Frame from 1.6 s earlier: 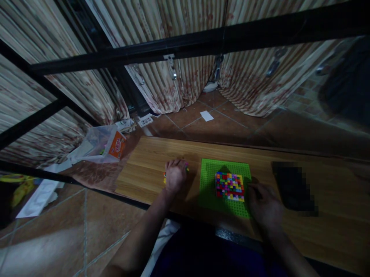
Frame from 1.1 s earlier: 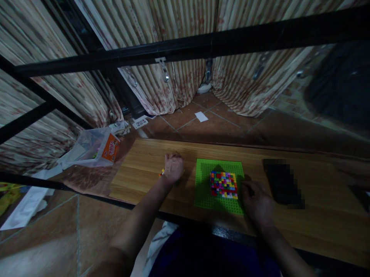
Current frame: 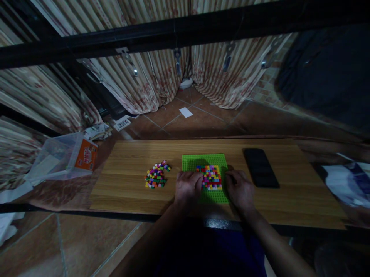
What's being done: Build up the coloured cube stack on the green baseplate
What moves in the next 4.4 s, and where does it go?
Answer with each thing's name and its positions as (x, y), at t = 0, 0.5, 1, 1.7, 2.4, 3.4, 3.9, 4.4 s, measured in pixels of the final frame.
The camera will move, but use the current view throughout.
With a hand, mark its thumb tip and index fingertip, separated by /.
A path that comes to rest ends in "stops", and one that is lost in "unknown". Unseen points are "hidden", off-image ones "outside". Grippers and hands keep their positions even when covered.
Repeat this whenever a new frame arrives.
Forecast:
left hand: (201, 177)/(203, 179) (201, 177)/(203, 178) (201, 178)/(203, 177) (201, 184)/(206, 178) (203, 183)/(206, 178) (203, 184)/(207, 181) (163, 168)/(166, 163) (163, 163)/(165, 164)

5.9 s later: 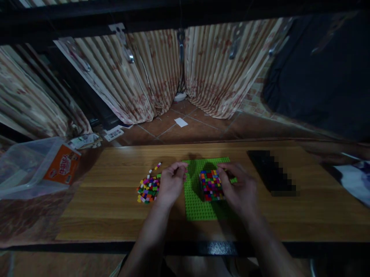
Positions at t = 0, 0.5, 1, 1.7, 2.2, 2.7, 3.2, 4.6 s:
small red cube: (185, 165) (187, 168) (191, 169) (203, 177) (238, 170) (223, 179) (217, 188) hidden
left hand: (185, 169)/(188, 168) (190, 171)/(189, 171) (194, 172)/(195, 169) (206, 177)/(206, 169) (194, 167)/(191, 177) (196, 169)/(196, 177) (197, 171)/(197, 179) (198, 173)/(200, 171)
right hand: (220, 171)/(215, 170) (223, 168)/(220, 167) (220, 171)/(215, 170) (205, 180)/(199, 179) (238, 173)/(235, 169) (226, 184)/(224, 182) (220, 190)/(216, 189) (220, 188)/(219, 178)

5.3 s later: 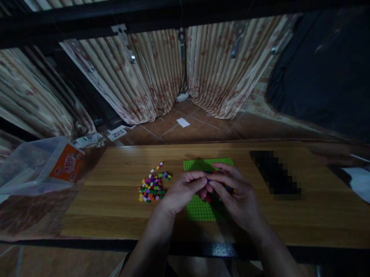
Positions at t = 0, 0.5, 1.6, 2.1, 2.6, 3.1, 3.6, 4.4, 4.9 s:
small blue-violet cube: (208, 180) (220, 176) (209, 186) (210, 182) (211, 181) hidden hidden hidden hidden
small white cube: hidden hidden (179, 164) (184, 164) (187, 165) (190, 166) (205, 171) (214, 177) (227, 173)
small magenta cube: hidden hidden hidden hidden (184, 166) (187, 167) (201, 171) (211, 176) (199, 171)
small yellow cube: hidden hidden hidden hidden hidden hidden (198, 171) (207, 176) (196, 171)
left hand: (210, 180)/(212, 188) (168, 165)/(171, 163) (177, 165)/(179, 167) (182, 167)/(185, 168) (185, 167)/(188, 168) (189, 169)/(191, 170) (202, 175)/(204, 174) (210, 179)/(214, 178) (200, 172)/(203, 171)
right hand: (212, 183)/(206, 179) (223, 178)/(218, 177) (213, 186)/(208, 188) (213, 185)/(208, 181) (215, 185)/(209, 181) (216, 185)/(208, 181) (217, 179)/(213, 170) (217, 180)/(211, 177) (230, 175)/(222, 170)

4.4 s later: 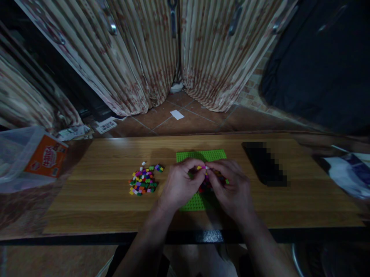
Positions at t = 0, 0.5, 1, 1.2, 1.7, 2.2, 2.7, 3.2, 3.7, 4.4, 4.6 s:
small white cube: (207, 168) (220, 164) (212, 177) (209, 181) (210, 179) (210, 179) hidden hidden hidden hidden hidden
small magenta cube: (203, 168) (192, 163) (191, 161) (190, 161) (190, 162) (193, 164) (199, 166) (205, 170) (207, 166) (207, 176) (205, 179)
small yellow cube: (199, 168) (189, 163) (187, 162) (187, 162) (187, 162) (189, 164) (196, 166) (202, 168) (199, 166) (190, 165) (191, 165)
left hand: (202, 170)/(207, 169) (192, 163)/(195, 163) (191, 163)/(194, 163) (191, 163)/(194, 163) (191, 163)/(194, 164) (194, 165)/(198, 165) (196, 168)/(201, 162) (201, 171)/(206, 160) (198, 169)/(202, 163) (189, 167)/(195, 164) (189, 166)/(195, 164)
right hand: (209, 171)/(203, 168) (222, 166)/(215, 161) (214, 178)/(210, 177) (211, 181)/(208, 180) (211, 179)/(211, 178) (211, 179)/(212, 177) (213, 173)/(210, 166) (208, 173)/(203, 170) (211, 172)/(207, 167) (210, 180)/(205, 177) (208, 181)/(204, 178)

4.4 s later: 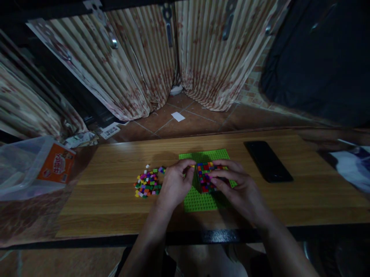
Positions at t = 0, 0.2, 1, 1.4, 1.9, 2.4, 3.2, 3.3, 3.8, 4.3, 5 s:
small yellow cube: (193, 166) (194, 166) (193, 167) (193, 167) (195, 168) (201, 173) (202, 174) (203, 173) hidden hidden hidden
left hand: (192, 168)/(198, 165) (192, 167)/(198, 165) (192, 168)/(198, 166) (192, 169)/(197, 167) (194, 168)/(200, 172) (199, 175)/(207, 175) (200, 177)/(207, 169) (200, 176)/(207, 169) (200, 176)/(206, 169) (199, 176)/(206, 169) (200, 178)/(209, 171)
right hand: (213, 180)/(208, 177) (211, 182)/(207, 179) (211, 178)/(210, 178) (213, 179)/(210, 178) (212, 178)/(210, 174) (213, 175)/(210, 172) (213, 175)/(209, 172) (212, 176)/(209, 173) (209, 173)/(207, 169) stops

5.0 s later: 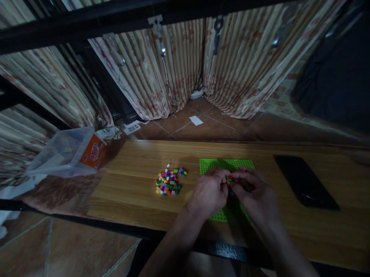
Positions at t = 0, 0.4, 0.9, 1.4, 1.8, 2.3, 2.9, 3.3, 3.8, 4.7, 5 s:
short blue, green and yellow cube strip: (183, 172) (183, 172) (184, 172) (195, 168) (223, 172) (232, 175) (234, 177) (235, 177) (222, 171) (218, 171) (218, 174)
left hand: (222, 185)/(233, 180) (222, 184)/(230, 178) (178, 176)/(189, 170) (193, 172)/(198, 169) (226, 178)/(224, 173) (230, 180)/(233, 176) (235, 181)/(237, 181) (236, 181)/(237, 182) (224, 173)/(224, 173) (218, 174)/(219, 171) (220, 179)/(221, 174)
right hand: (233, 182)/(230, 177) (232, 182)/(228, 176) (240, 178)/(238, 176) (242, 177)/(239, 175) (237, 180)/(234, 174) (237, 180)/(233, 177) (238, 181)/(234, 180) (239, 182)/(235, 180) (248, 177)/(245, 176) (226, 183)/(224, 182) (227, 182)/(225, 182)

